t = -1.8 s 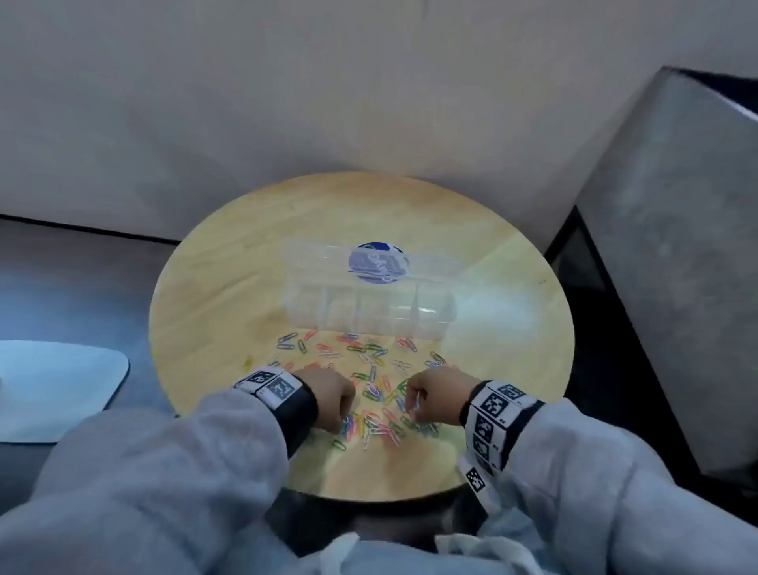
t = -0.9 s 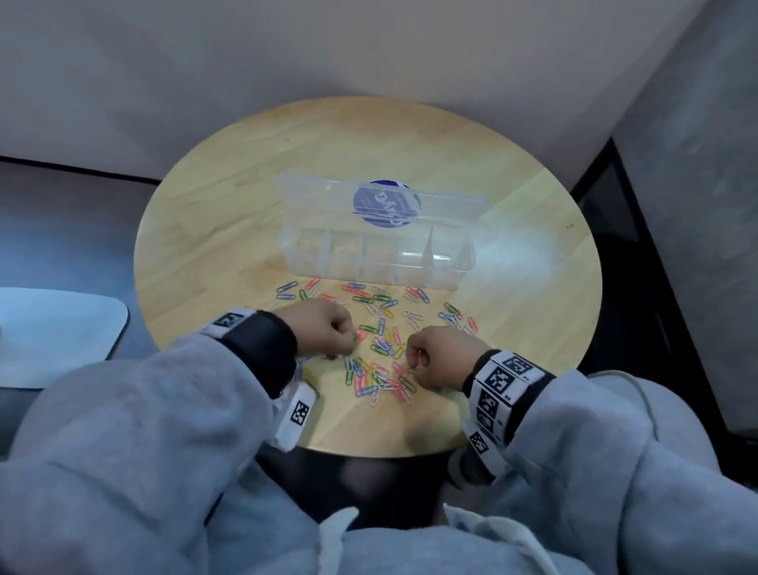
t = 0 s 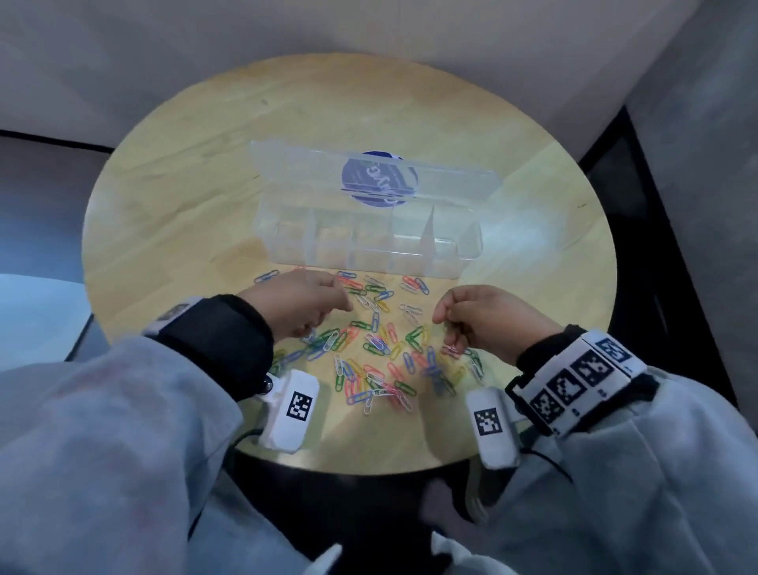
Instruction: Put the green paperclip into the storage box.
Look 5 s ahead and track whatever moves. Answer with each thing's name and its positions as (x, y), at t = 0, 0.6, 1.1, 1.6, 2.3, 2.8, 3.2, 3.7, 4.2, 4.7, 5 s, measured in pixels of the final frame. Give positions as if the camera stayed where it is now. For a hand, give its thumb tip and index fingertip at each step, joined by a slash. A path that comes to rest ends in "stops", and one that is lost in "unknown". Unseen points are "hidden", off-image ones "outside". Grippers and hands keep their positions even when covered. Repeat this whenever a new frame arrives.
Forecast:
bunch of green paperclips: hidden hidden hidden hidden hidden (429, 349) (447, 352) (469, 356) (492, 360) (478, 358) (470, 358)
bunch of green paperclips: hidden hidden hidden (314, 321) (337, 375) (334, 367) (334, 358) (336, 347) hidden hidden hidden
left hand: (348, 304)/(343, 306) (343, 339)/(341, 332) (350, 327)/(345, 328) (337, 304)/(341, 304) (326, 369)/(347, 369) (336, 382)/(347, 380) (342, 379)/(342, 370) (357, 339)/(349, 336) (366, 375)/(371, 369) (370, 369)/(372, 364) (368, 367)/(383, 371)
right hand: (453, 316)/(440, 324) (419, 325)/(414, 324) (421, 334)/(417, 338) (420, 328)/(423, 332) (429, 345)/(417, 355) (421, 369)/(408, 369) (405, 385)/(401, 380) (414, 388)/(413, 389) (471, 357)/(461, 352) (455, 383)/(466, 378) (447, 388)/(451, 378)

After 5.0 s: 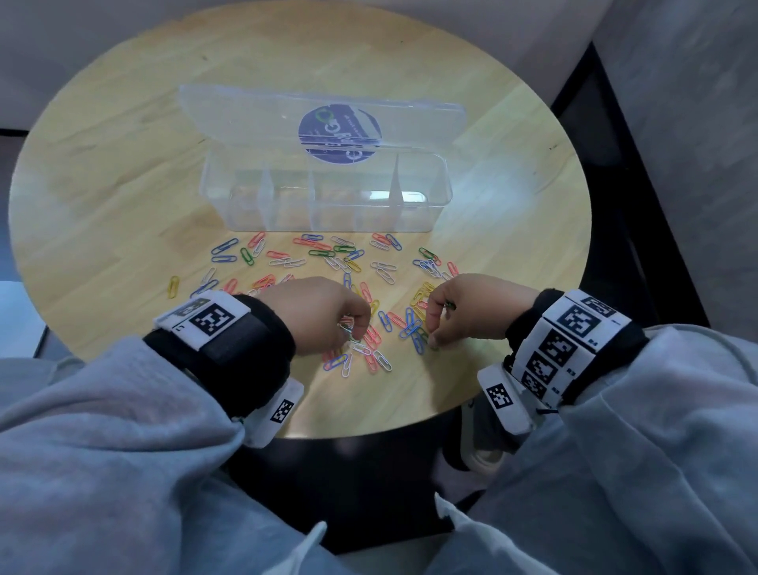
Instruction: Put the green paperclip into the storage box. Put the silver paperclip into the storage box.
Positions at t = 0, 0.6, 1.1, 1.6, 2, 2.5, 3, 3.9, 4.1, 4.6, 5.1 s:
bunch of green paperclips: (448, 308) (447, 288) (446, 270) (441, 263) (439, 261) (434, 261) (419, 253) (451, 174) (451, 162) (416, 195) (416, 195)
bunch of green paperclips: hidden hidden hidden hidden hidden hidden hidden (372, 188) (397, 173) (412, 194) (412, 194)
left hand: (342, 329)/(359, 332) (343, 321)/(347, 315) (343, 317)/(334, 308) (339, 318)/(341, 313) (339, 321)/(339, 313) (338, 319)/(331, 313) (334, 328)/(335, 321) (391, 170)/(395, 160) (418, 148)/(425, 143) (418, 144)/(443, 127) (401, 242)/(419, 246)
right hand: (426, 342)/(429, 332) (432, 307)/(437, 306) (430, 257)/(438, 260) (422, 244)/(432, 255) (426, 245)/(430, 255) (422, 237)/(408, 248) (417, 247)/(390, 235) (458, 186)/(442, 152) (463, 166)/(451, 137) (448, 165)/(445, 140) (469, 249)/(475, 250)

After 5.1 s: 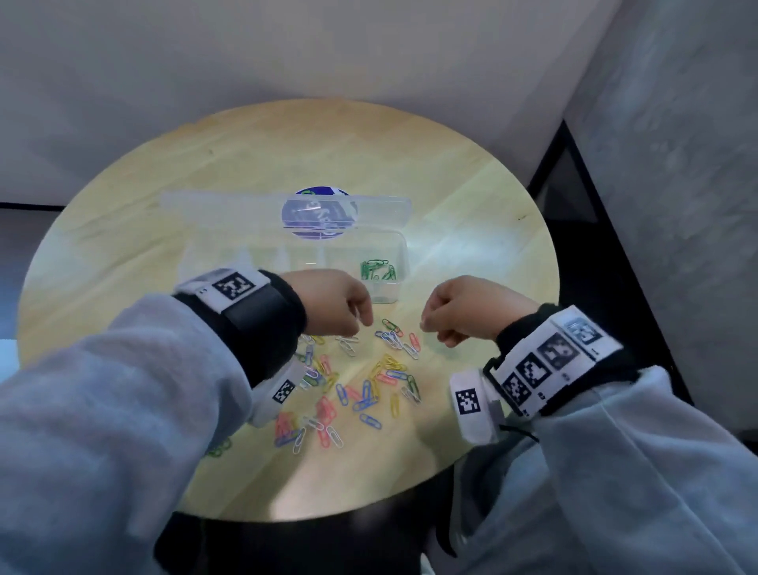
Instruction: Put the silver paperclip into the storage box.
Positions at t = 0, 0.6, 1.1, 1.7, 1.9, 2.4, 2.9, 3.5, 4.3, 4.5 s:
bunch of silver paperclips: hidden hidden hidden hidden hidden hidden (336, 317) (323, 305) hidden hidden
bunch of silver paperclips: hidden hidden hidden (414, 315) (432, 343) hidden hidden hidden hidden hidden
left hand: (350, 319)/(372, 321) (355, 346)/(351, 331) (352, 347)/(345, 339) (342, 346)/(340, 344) (335, 351)/(338, 354) (333, 343)/(338, 342) (337, 344)/(339, 337) (325, 299)/(328, 296) (345, 324)/(347, 314) (321, 317)/(337, 308)
right hand: (421, 324)/(426, 325) (389, 339)/(401, 339) (385, 349)/(396, 343) (422, 322)/(409, 325) (425, 328)/(415, 330) (403, 350)/(423, 341) (411, 350)/(412, 352) (409, 348)/(414, 351) (408, 392)/(417, 377) (404, 395)/(406, 381)

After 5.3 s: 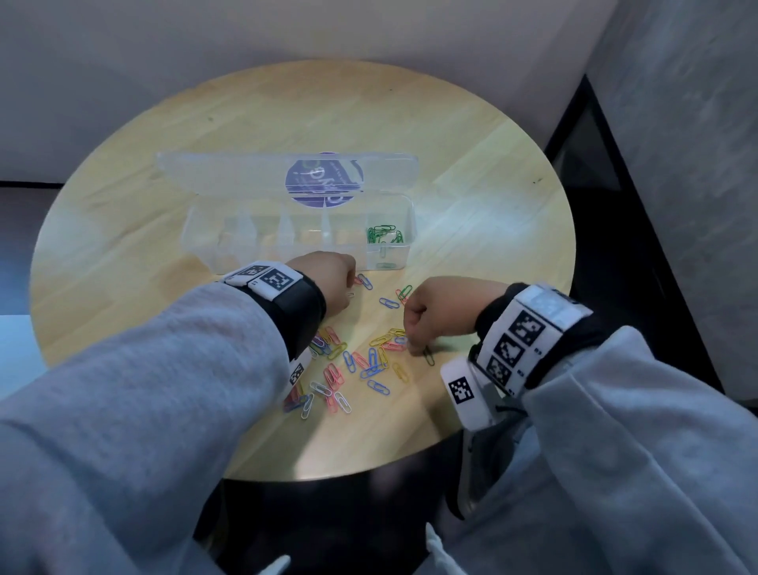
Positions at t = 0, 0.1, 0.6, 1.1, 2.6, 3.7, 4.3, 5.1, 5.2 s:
bunch of silver paperclips: hidden hidden hidden (261, 310) (295, 323) (246, 321) (240, 326) (232, 332) (231, 333)
bunch of silver paperclips: hidden hidden (406, 303) (369, 342) (364, 322) hidden (332, 331) (340, 347) hidden
left hand: (342, 289)/(348, 281) (345, 288)/(347, 284) (336, 294)/(328, 296) (274, 310)/(270, 295) (300, 335)/(295, 338) (264, 324)/(270, 302) (288, 358)/(305, 353) (283, 339)/(266, 333) (269, 323)/(255, 319)
right hand: (411, 348)/(415, 342) (404, 329)/(416, 323) (380, 301)/(377, 289) (343, 347)/(344, 340) (359, 355)/(357, 348) (308, 397)/(310, 377) (337, 340)/(339, 338) (322, 348)/(310, 357) (314, 382)/(307, 385)

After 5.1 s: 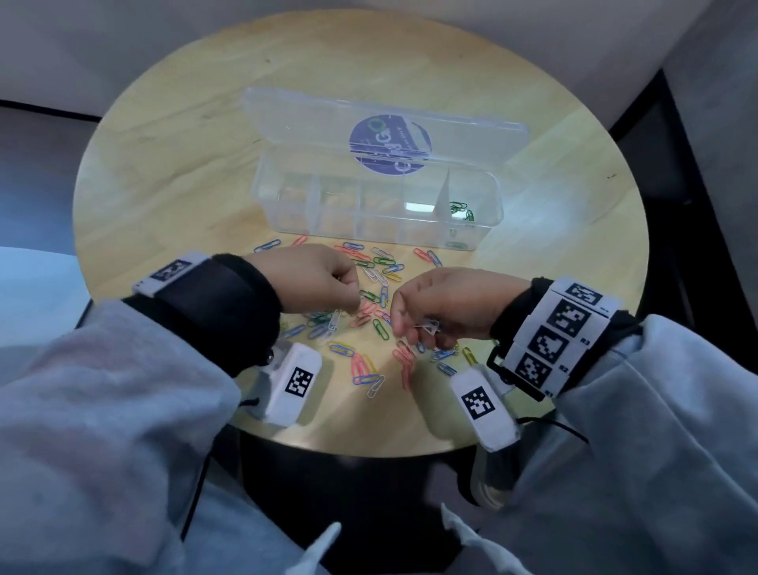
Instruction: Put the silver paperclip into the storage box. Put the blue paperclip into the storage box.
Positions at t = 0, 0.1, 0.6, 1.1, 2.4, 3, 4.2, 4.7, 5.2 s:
bunch of silver paperclips: (313, 297) (312, 297) (315, 277) (315, 281) (327, 278) (372, 205) (426, 211) stops
bunch of silver paperclips: (429, 326) hidden hidden hidden (407, 342) (484, 201) (433, 213) stops
left hand: (361, 310)/(347, 302) (350, 292)/(339, 286) (333, 272)/(331, 269) (343, 280)/(331, 269) (345, 276)/(351, 262) (386, 160)/(411, 184) (426, 294)/(434, 287) (410, 331)/(422, 329) (414, 339)/(418, 335)
right hand: (407, 325)/(398, 333) (395, 359)/(392, 361) (369, 391)/(374, 376) (380, 381)/(386, 369) (390, 373)/(395, 368) (465, 179)/(455, 170) (472, 266)/(470, 271) (494, 327)/(479, 318) (485, 326)/(471, 322)

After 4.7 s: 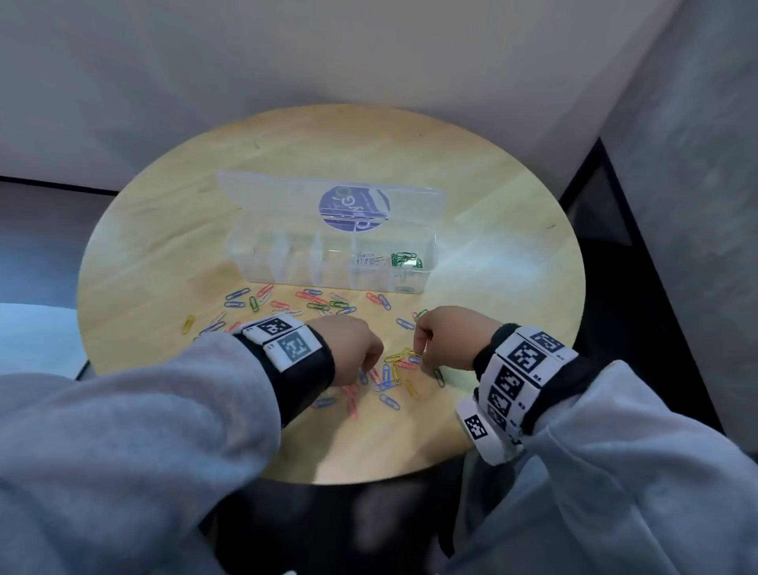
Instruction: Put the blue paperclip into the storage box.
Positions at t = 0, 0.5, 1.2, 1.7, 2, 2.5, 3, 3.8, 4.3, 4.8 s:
bunch of blue paperclips: hidden hidden hidden (351, 319) hidden hidden hidden (316, 313) (300, 302) (294, 307)
blue paperclip: (390, 402) (390, 402) (390, 402) (390, 402) (390, 402) (390, 402) (390, 402) (390, 402) (388, 406) (391, 300)
left hand: (354, 364)/(368, 364) (360, 373)/(365, 370) (359, 349)/(354, 341) (361, 305)/(370, 309) (390, 368)/(379, 358) (381, 369)/(378, 363) (374, 366)/(374, 366) (316, 306)/(319, 305) (311, 303)/(310, 295) (326, 299)/(303, 290)
right hand: (430, 360)/(420, 352) (424, 360)/(413, 356) (427, 331)/(420, 324) (433, 307)/(428, 315) (410, 321)/(408, 318) (410, 332)/(415, 331) (417, 320)/(423, 315) (383, 382)/(391, 365) (382, 405)/(386, 390) (392, 311)/(398, 301)

